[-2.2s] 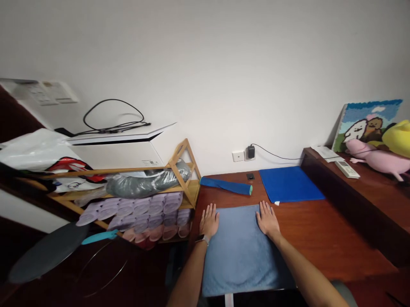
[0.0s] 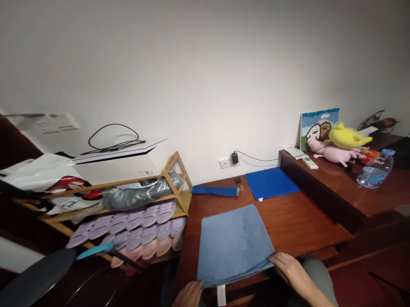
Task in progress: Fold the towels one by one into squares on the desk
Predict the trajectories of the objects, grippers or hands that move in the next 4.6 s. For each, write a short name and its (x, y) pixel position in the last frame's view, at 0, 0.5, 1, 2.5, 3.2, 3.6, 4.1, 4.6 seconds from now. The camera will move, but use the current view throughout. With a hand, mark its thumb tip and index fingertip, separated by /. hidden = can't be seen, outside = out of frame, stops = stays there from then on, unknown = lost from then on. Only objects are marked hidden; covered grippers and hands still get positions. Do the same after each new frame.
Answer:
grey-blue towel with white tag: (234, 244) (266, 259) (281, 190) (270, 182) stops
blue towel with green trim: (216, 191) (216, 191) (216, 191) (216, 191) (216, 211) (222, 226) (224, 229) (221, 227)
right hand: (276, 264)/(265, 260) (322, 222)/(314, 216) (307, 159)/(304, 160) (257, 196)/(254, 196) (227, 227)/(226, 231) (236, 249)/(235, 246) (234, 263)/(229, 255) (223, 250)/(223, 252)

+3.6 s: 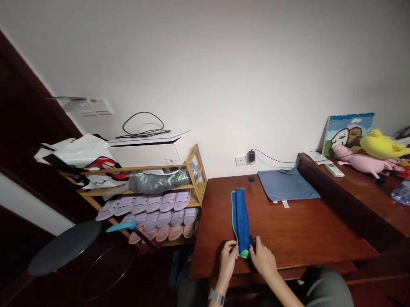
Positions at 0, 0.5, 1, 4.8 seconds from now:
blue towel with green trim: (241, 221) (244, 224) (243, 221) (251, 237)
left hand: (238, 244)/(238, 245) (242, 249)/(242, 246) (237, 244)/(237, 237) (194, 252)/(196, 249)
right hand: (250, 245)/(249, 242) (249, 258)/(244, 250) (240, 245)/(239, 246) (323, 256)/(322, 252)

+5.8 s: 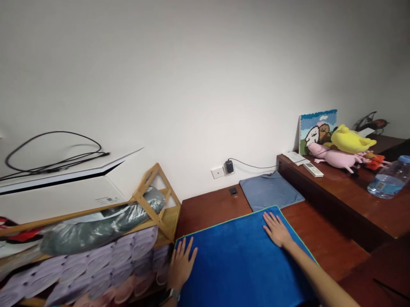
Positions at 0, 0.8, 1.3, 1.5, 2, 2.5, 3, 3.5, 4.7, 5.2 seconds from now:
blue towel with green trim: (238, 260) (238, 260) (238, 260) (238, 260) (238, 260) (238, 260) (238, 260) (243, 260) (243, 269) (244, 271)
right hand: (264, 227)/(262, 215) (278, 216)/(277, 205) (245, 233)/(241, 217) (236, 238)/(234, 223) (277, 216)/(276, 206) (241, 233)/(238, 219) (277, 216)/(275, 207) (283, 209)/(280, 205) (282, 211)/(278, 209) (282, 211)/(278, 210)

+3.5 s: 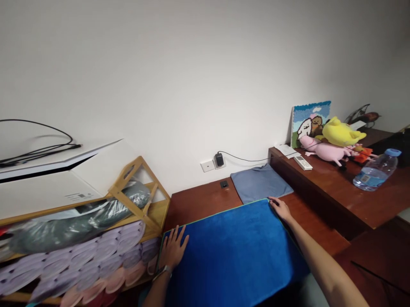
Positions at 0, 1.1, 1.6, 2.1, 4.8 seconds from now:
blue towel with green trim: (229, 252) (230, 259) (230, 262) (229, 267) outside
right hand: (271, 201)/(269, 198) (271, 203)/(266, 201) (270, 204)/(266, 202) (268, 203)/(266, 201) (235, 219)/(239, 208)

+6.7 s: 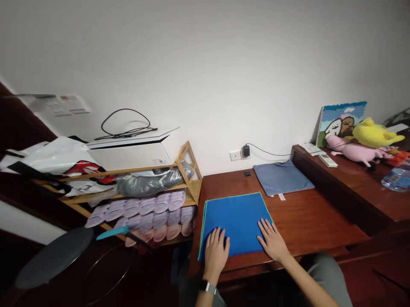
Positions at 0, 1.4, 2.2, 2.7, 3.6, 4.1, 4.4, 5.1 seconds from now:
left hand: (226, 239)/(225, 229) (238, 235)/(237, 222) (224, 223)/(220, 214) (234, 212)/(232, 203) (239, 208)/(237, 197) (221, 209)/(217, 200) (217, 210)/(213, 203) (255, 206)/(252, 197)
right hand: (257, 236)/(257, 221) (244, 230)/(245, 218) (253, 218)/(255, 208) (249, 207)/(251, 198) (254, 205)/(257, 196) stops

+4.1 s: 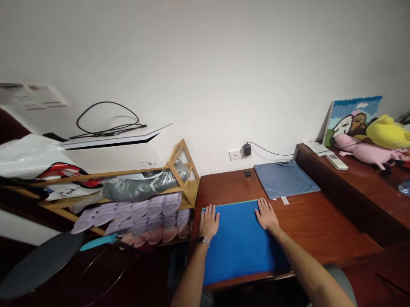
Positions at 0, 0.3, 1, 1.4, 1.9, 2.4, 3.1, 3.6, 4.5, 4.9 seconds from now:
left hand: (219, 213)/(216, 204) (215, 215)/(212, 206) (256, 211)/(253, 200) (232, 211)/(227, 202) (214, 213)/(210, 204) (258, 214)/(254, 203) (217, 213)/(213, 204) (251, 221)/(248, 208) (214, 227)/(210, 217) (240, 229)/(238, 216)

